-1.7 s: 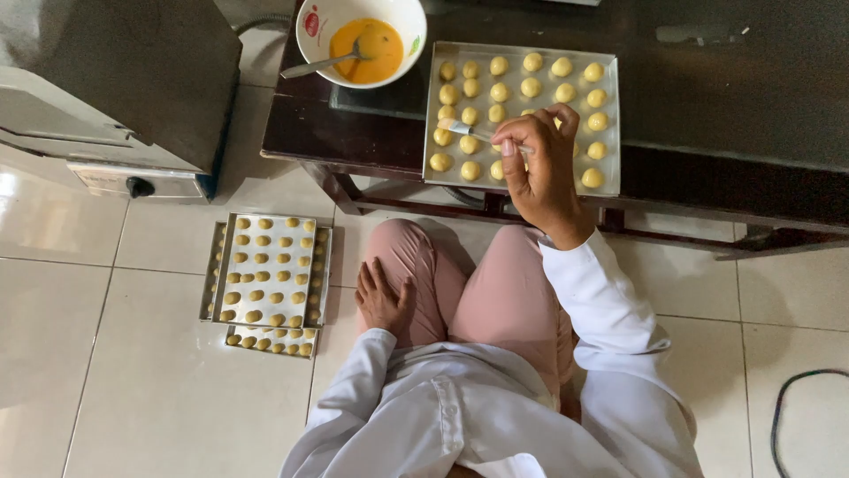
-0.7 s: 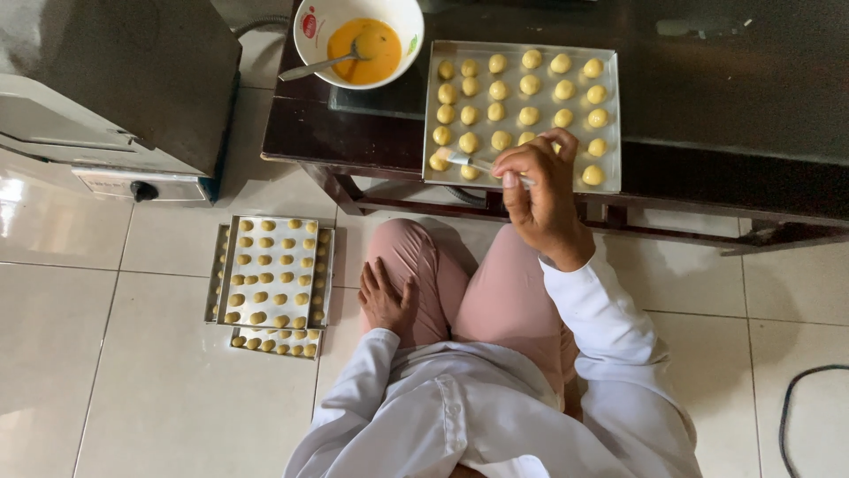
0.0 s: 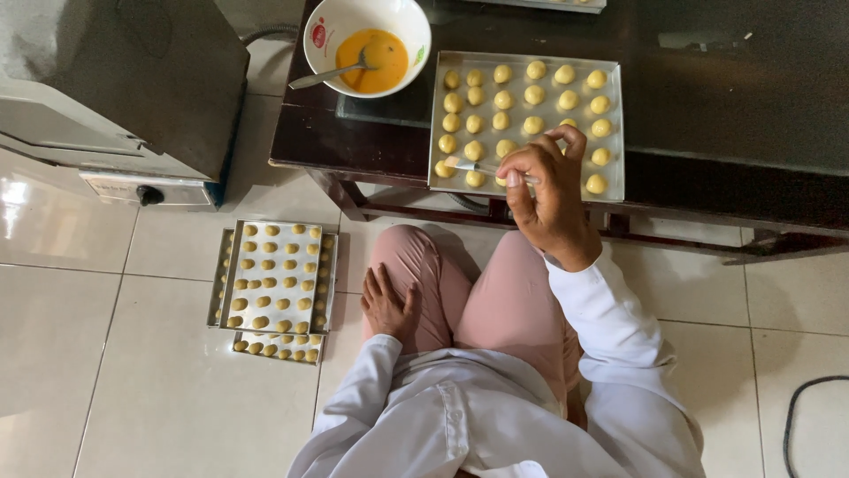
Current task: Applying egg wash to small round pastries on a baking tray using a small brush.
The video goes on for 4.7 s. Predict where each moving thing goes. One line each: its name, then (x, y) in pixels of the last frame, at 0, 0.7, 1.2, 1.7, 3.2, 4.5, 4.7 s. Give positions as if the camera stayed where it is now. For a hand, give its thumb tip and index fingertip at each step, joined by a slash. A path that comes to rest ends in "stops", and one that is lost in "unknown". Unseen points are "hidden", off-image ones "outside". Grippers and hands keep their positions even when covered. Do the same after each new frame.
small pastry brush: (491, 171) (422, 43) (444, 32) (519, 45) (508, 97) (515, 125) (514, 127)
right hand: (508, 171)/(499, 175) (428, 28)/(429, 28) (457, 9)/(462, 8) (547, 34)/(540, 32) (517, 96)/(510, 96) (530, 121)/(521, 124) (532, 128)/(522, 129)

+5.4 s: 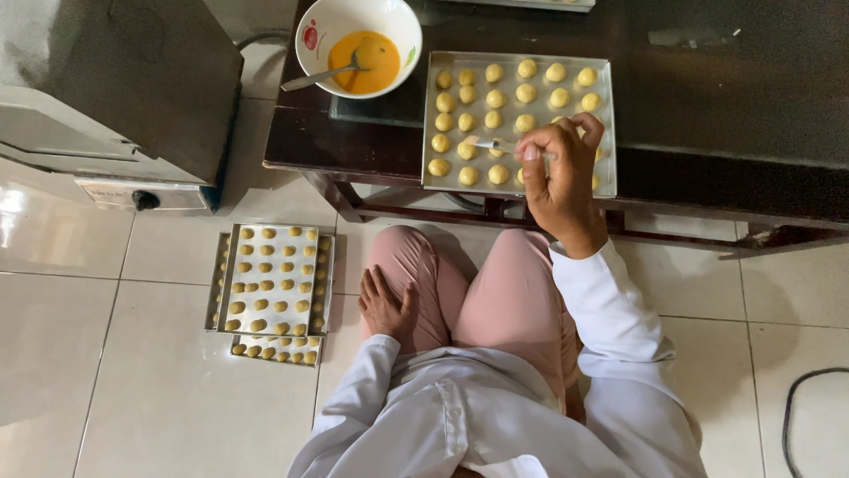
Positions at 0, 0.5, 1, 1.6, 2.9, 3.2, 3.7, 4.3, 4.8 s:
small pastry brush: (511, 147) (512, 157) (514, 159) (513, 135) (522, 148) (521, 180) (513, 191) (552, 189) (547, 188)
right hand: (526, 145)/(517, 150) (529, 160)/(521, 162) (535, 158)/(525, 162) (535, 132)/(526, 138) (553, 138)/(540, 138) (546, 186)/(536, 182) (528, 194)/(519, 194) (579, 192)/(566, 192) (566, 191)/(557, 189)

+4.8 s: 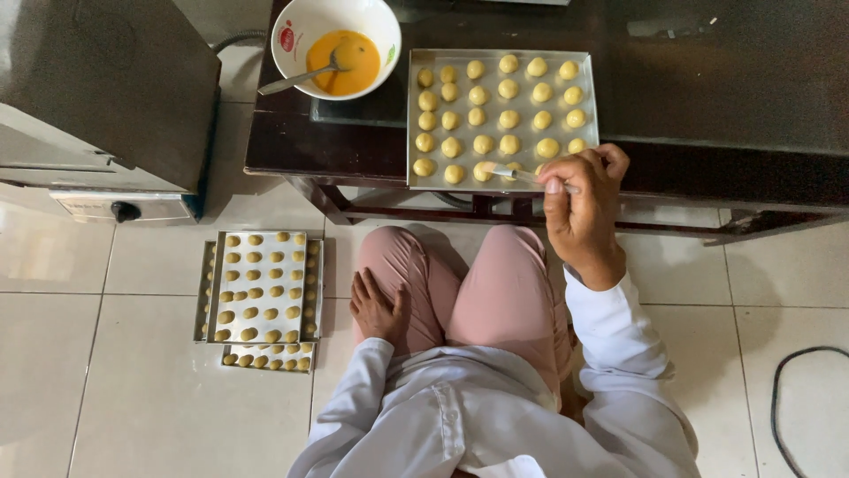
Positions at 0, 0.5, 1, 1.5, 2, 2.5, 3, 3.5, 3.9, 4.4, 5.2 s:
small pastry brush: (531, 178) (536, 149) (528, 150) (526, 144) (478, 78) (405, 48) (504, 56) (509, 117) (515, 118) (519, 110) (524, 83)
right hand: (550, 180)/(541, 178) (561, 153)/(550, 154) (546, 152)/(537, 154) (542, 136)/(538, 145) (505, 68)/(505, 66) (407, 36)/(408, 32) (547, 34)/(533, 36) (527, 112)/(520, 119) (534, 114)/(527, 120) (546, 101)/(537, 99) (548, 79)/(537, 73)

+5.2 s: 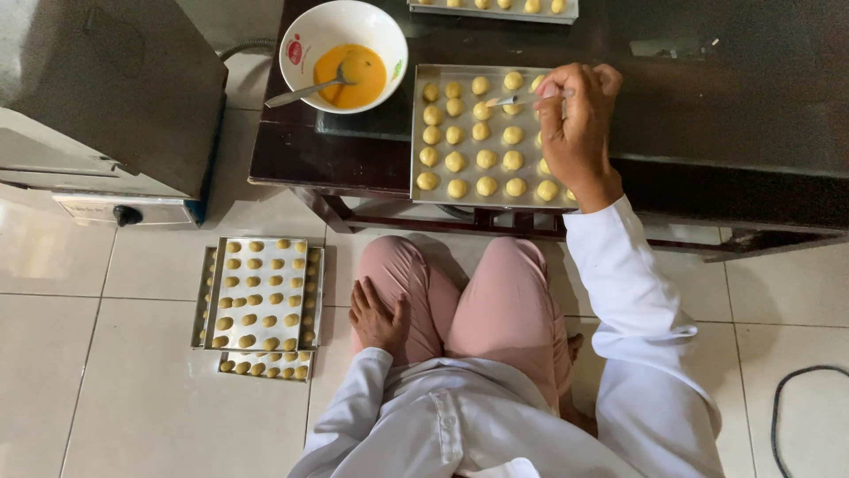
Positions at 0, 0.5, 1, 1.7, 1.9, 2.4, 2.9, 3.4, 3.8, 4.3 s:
small pastry brush: (528, 98) (449, 59) (405, 54) (514, 100) (522, 105) (519, 103) (516, 71) (510, 76) (476, 52) (402, 62)
right hand: (551, 95)/(541, 89) (474, 51)/(468, 45) (407, 34)/(410, 32) (528, 88)/(524, 95) (538, 97)/(532, 101) (540, 96)/(531, 97) (534, 63)/(527, 62) (526, 63)/(521, 63) (495, 45)/(490, 45) (403, 44)/(405, 44)

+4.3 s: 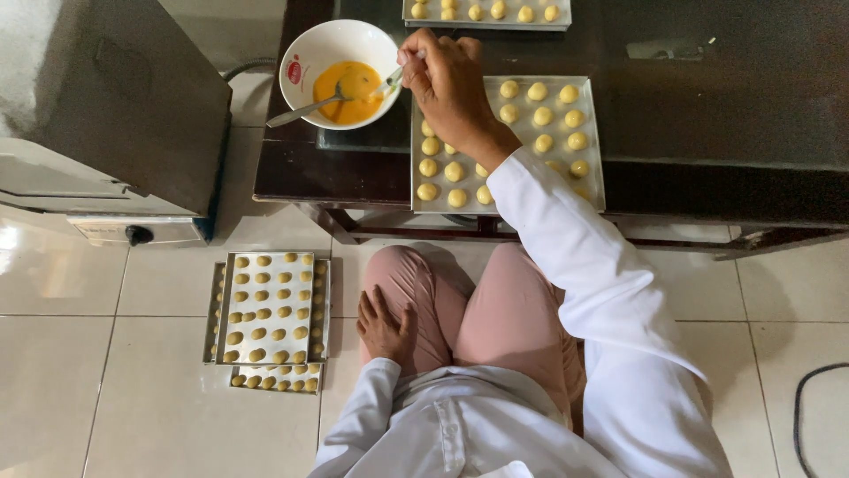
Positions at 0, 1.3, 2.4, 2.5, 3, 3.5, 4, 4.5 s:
small pastry brush: (398, 74) (543, 87) (543, 115) (548, 110) (551, 111) (538, 103) (384, 84) (424, 62)
right hand: (398, 57)/(400, 57) (562, 80)/(556, 83) (556, 109)/(554, 113) (569, 104)/(563, 105) (575, 106)/(568, 104) (551, 92)/(549, 95) (380, 75)/(388, 74) (436, 35)/(443, 41)

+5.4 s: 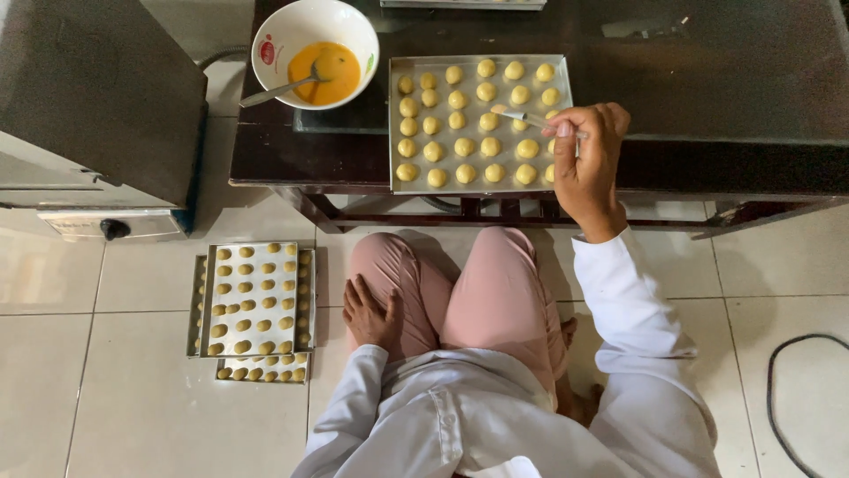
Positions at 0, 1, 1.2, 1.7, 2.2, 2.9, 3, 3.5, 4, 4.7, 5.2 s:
small pastry brush: (537, 121) (535, 148) (538, 148) (540, 157) (526, 153) (524, 128) (525, 109) (360, 62) (421, 47) (540, 182) (540, 186)
right hand: (562, 123)/(550, 124) (553, 145)/(543, 149) (559, 148)/(548, 153) (565, 155)/(554, 161) (537, 149)/(533, 155) (541, 109)/(540, 123) (554, 102)/(545, 97) (357, 43)/(361, 44) (445, 22)/(446, 22) (575, 186)/(558, 186) (564, 194)/(554, 192)

